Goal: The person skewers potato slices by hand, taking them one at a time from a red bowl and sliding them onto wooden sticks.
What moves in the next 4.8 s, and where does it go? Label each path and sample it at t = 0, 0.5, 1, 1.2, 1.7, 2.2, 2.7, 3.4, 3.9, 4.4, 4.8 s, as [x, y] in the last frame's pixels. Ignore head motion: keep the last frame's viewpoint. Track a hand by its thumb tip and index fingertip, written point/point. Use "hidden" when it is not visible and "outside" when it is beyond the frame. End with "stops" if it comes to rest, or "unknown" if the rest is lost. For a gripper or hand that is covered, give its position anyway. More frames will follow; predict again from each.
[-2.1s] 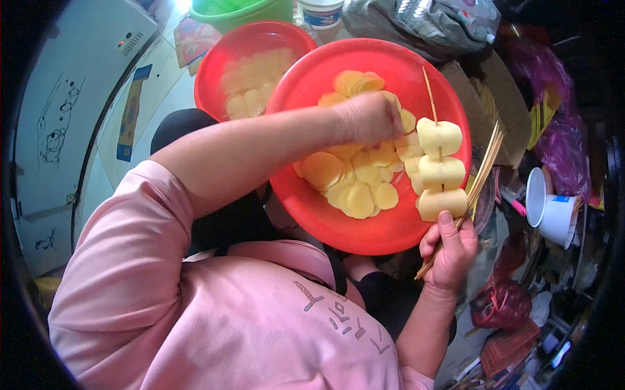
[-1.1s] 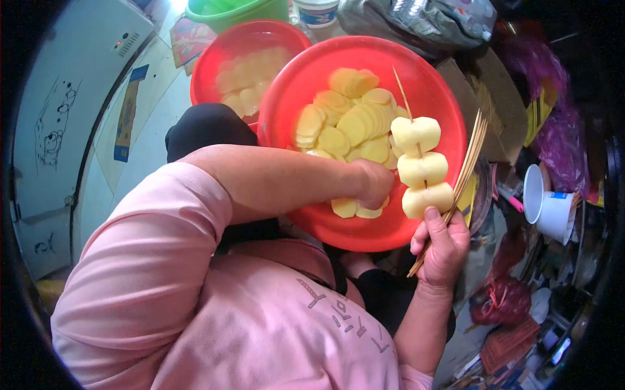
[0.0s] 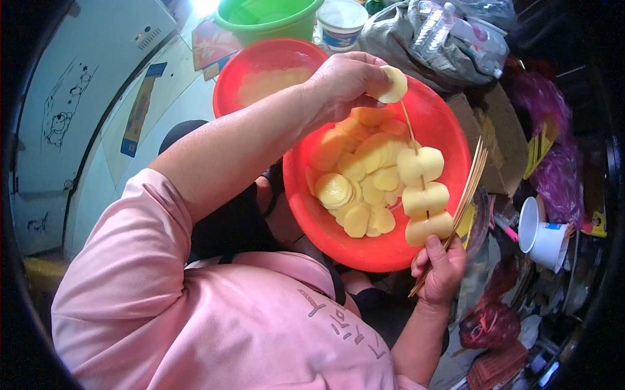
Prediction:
wooden skewer with potato slices: [422, 181] [421, 186] [419, 186] [421, 185] [442, 184] [441, 190] [434, 193] [413, 176] [418, 180] stops
bundle of wooden skewers: [459, 213] [457, 216] [452, 215] [451, 214] [465, 220] [468, 224] [465, 226] [454, 209] [457, 211] [451, 213] [452, 214]
potato slice: [391, 85] [403, 96] [406, 109] [418, 140] [438, 140] [437, 145] [427, 147] [402, 131] [409, 135] [409, 140] [411, 141]
potato slice: hidden hidden hidden hidden hidden hidden hidden [385, 80] [401, 98] [406, 116] [408, 120]
left hand: [390, 76]/[388, 71] [402, 86]/[401, 85] [405, 95]/[405, 95] [415, 123]/[412, 127] [410, 119]/[409, 124] [386, 191]/[386, 180] [393, 151]/[393, 152] [379, 68]/[386, 70] [399, 84]/[405, 87] [405, 103]/[403, 111] [409, 108]/[406, 116]
right hand: [433, 235]/[431, 228] [431, 236]/[429, 230] [424, 236]/[422, 230] [423, 234]/[422, 227] [443, 234]/[441, 229] [447, 237]/[444, 233] [442, 241]/[438, 237] [426, 230]/[425, 223] [426, 233]/[425, 227] stops

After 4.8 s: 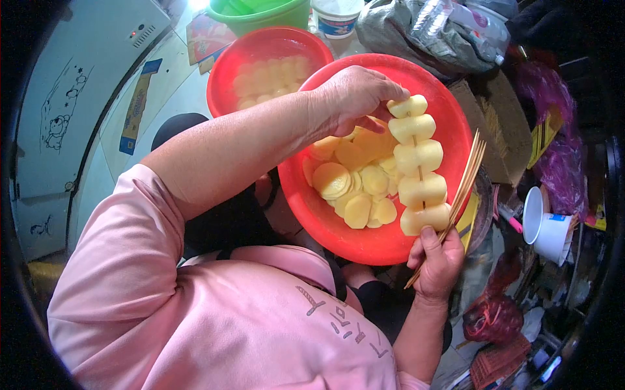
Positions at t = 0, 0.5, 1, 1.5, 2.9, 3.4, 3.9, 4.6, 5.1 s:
wooden skewer with potato slices: [420, 172] [452, 187] [438, 187] stops
bundle of wooden skewers: [457, 205] [485, 224] [470, 215] [468, 204] [426, 208] [430, 214] [434, 213] [433, 215] [440, 214]
potato slice: [412, 128] [445, 163] [431, 166] [429, 159] hidden hidden hidden hidden hidden
potato slice: [408, 106] [440, 149] [426, 155] [424, 149] hidden hidden hidden hidden hidden
potato slice: hidden hidden hidden hidden [409, 121] [417, 117] [422, 143] [417, 131] [429, 177]
left hand: [409, 93]/[406, 101] [387, 125]/[382, 113] [385, 208]/[385, 197] [362, 214]/[368, 197] [412, 113]/[412, 111] [419, 109]/[420, 111] [422, 126]/[427, 129] [418, 109]/[420, 111] [433, 164]/[426, 157]
right hand: [428, 225]/[427, 220] [469, 230]/[463, 234] [453, 220]/[448, 225] [450, 221]/[447, 219] [416, 225]/[415, 209] [418, 229]/[415, 215] [416, 227]/[418, 220] [419, 229]/[417, 219] [425, 223]/[423, 216]

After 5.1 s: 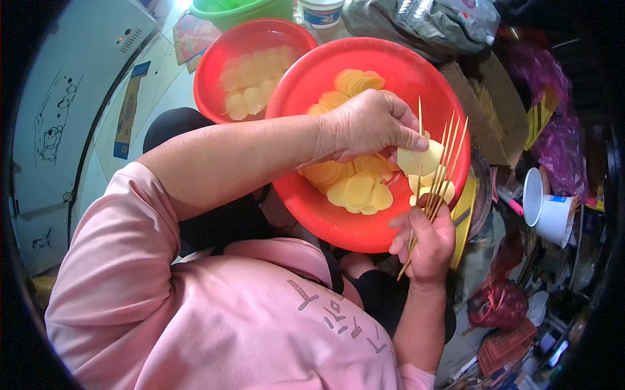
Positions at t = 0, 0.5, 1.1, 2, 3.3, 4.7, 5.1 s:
bundle of wooden skewers: [435, 195] [446, 199] stops
wooden skewer with potato slices: [419, 174] [415, 149] [429, 151] [409, 159] [413, 156] stops
potato slice: [420, 157] [417, 177] [430, 194] [419, 202] stops
potato slice: hidden hidden hidden [384, 72] [396, 77] [418, 167] [416, 166]
left hand: [423, 142]/[416, 137] [424, 160]/[417, 159] [358, 185]/[359, 170] [384, 65]/[386, 64] [392, 56]/[393, 61] [368, 162]/[364, 151] [386, 52]/[382, 46]
right hand: [419, 205]/[417, 199] [422, 202]/[423, 192] [433, 202]/[429, 199] [418, 209]/[415, 212] [421, 213]/[418, 209] stops

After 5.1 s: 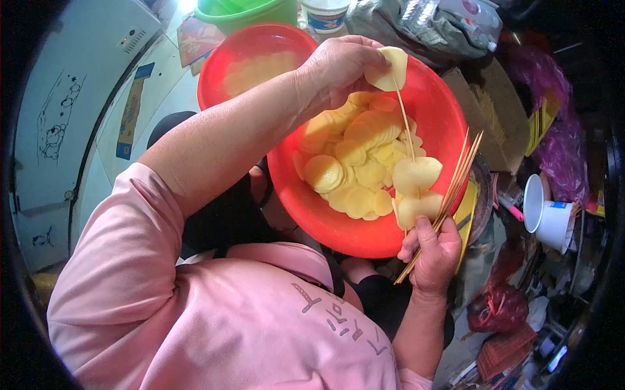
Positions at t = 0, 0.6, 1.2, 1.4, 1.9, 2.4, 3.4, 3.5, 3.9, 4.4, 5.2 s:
wooden skewer with potato slices: [414, 164] [416, 166] [418, 163] [421, 161] [429, 166] [424, 170] [418, 169] [417, 169] [413, 163] [407, 157] [413, 160]
potato slice: [417, 175] [418, 176] [419, 175] [423, 172] [430, 175] [425, 180] [419, 178] [419, 178] [416, 176] [412, 174] [416, 178]
potato slice: [388, 69] [401, 87] [415, 135] [419, 141] [425, 143] [418, 146] [410, 146] [409, 146] [406, 144] [402, 141] [410, 144]
potato slice: hidden hidden hidden hidden hidden hidden hidden hidden hidden [379, 70] [396, 83]
left hand: [388, 60]/[385, 54] [396, 66]/[396, 68] [412, 111]/[411, 115] [418, 122]/[414, 127] [371, 209]/[371, 198] [370, 208]/[365, 202] [363, 198]/[365, 187] [363, 198]/[364, 190] [363, 187]/[362, 181] [374, 67]/[376, 58] [389, 66]/[391, 67]
right hand: [423, 216]/[420, 216] [424, 217]/[422, 216] [424, 217]/[421, 214] [427, 215]/[423, 211] [437, 215]/[433, 212] [434, 219]/[428, 217] unknown

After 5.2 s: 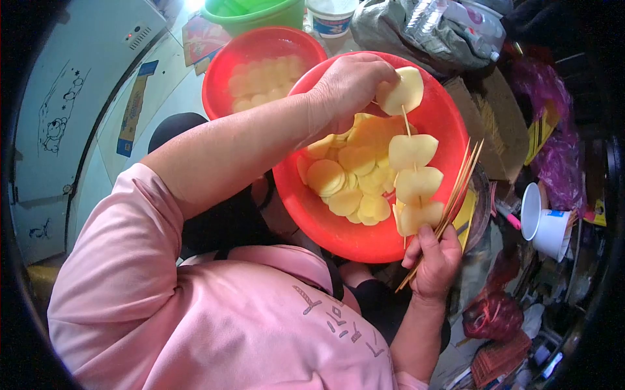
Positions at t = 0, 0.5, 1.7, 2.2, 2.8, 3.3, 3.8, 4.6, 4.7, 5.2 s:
bundle of wooden skewers: [448, 214] [444, 210] [451, 212] [449, 211] [447, 206] [431, 204] [435, 205] [445, 206] [448, 204] [443, 207]
wooden skewer with potato slices: [415, 167] [411, 159] [416, 163] [406, 154] [402, 153] [389, 152] [399, 158] [420, 148] [427, 145] [427, 152]
potato slice: [420, 216] [418, 215] [423, 216] [419, 214] [415, 214] [402, 217] [405, 216] [417, 210] stops
potato slice: [418, 184] [418, 182] [418, 183] [417, 182] [412, 183] [400, 186] [405, 185] [417, 178] [421, 175] [418, 182]
potato slice: [413, 151] [414, 150] [410, 152] [409, 150] [406, 151] [396, 154] [401, 154] [418, 150] [421, 147] [422, 155]
potato slice: [401, 91] [408, 115] [401, 121] [398, 118] [398, 121] [392, 124] [400, 129] [420, 130] [422, 125] [416, 129]
potato slice: hidden hidden [387, 90] [384, 73] [395, 92] [394, 97] [404, 109] [416, 106] [418, 103] [416, 108]
left hand: [396, 75]/[398, 75] [406, 93]/[403, 95] [386, 82]/[391, 82] [384, 61]/[384, 60] [395, 71]/[399, 76] [390, 76]/[390, 86] [401, 93]/[400, 110] [422, 117]/[417, 101] [424, 113]/[419, 98] [422, 149]/[429, 144]
right hand: [427, 224]/[423, 220] [422, 221]/[419, 219] [430, 223]/[424, 219] [428, 222]/[422, 218] [417, 225]/[416, 220] [402, 226]/[403, 221] [404, 226]/[404, 219] [415, 219]/[415, 213] [419, 216]/[419, 212] [417, 217]/[417, 207]

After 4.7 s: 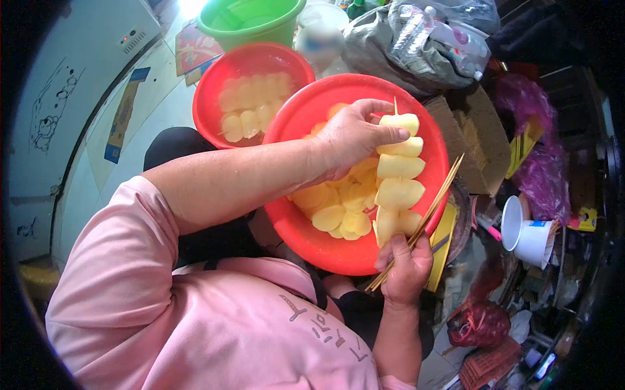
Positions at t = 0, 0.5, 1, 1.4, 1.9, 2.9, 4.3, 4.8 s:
bundle of wooden skewers: [425, 220] [421, 223] [442, 233] [432, 238] [432, 238] [382, 217] [393, 218] [397, 221]
wooden skewer with potato slices: [400, 173] [401, 178] [428, 187] [416, 202] [396, 200] stops
single wooden skewer: hidden hidden hidden hidden [434, 212] [375, 201] [376, 204] [380, 207]
potato slice: [397, 224] [396, 227] [427, 225] [419, 228] [408, 230] hidden hidden hidden
potato slice: [399, 193] [397, 200] [430, 202] [417, 209] [409, 211] hidden hidden hidden
potato slice: [400, 167] [402, 174] [429, 179] [415, 192] [409, 195] hidden hidden hidden
potato slice: [402, 146] [396, 150] [429, 158] [413, 176] [408, 180] hidden hidden hidden
potato slice: [399, 125] [397, 129] [428, 141] [411, 165] [407, 169] hidden hidden hidden
potato slice: hidden hidden hidden hidden hidden hidden [369, 136] [385, 153]
left hand: [403, 136]/[399, 121] [400, 170]/[408, 165] [400, 141]/[394, 141] [374, 204]/[370, 203] [386, 216]/[384, 218] [334, 213]/[338, 204] [365, 131]/[367, 126] [378, 147]/[381, 141]
right hand: [397, 232]/[397, 227] [396, 233]/[396, 223] [430, 232]/[424, 233] [427, 233]/[419, 238] [423, 239]/[418, 238] [377, 227]/[372, 217] [377, 229]/[380, 222] [380, 231]/[384, 225]

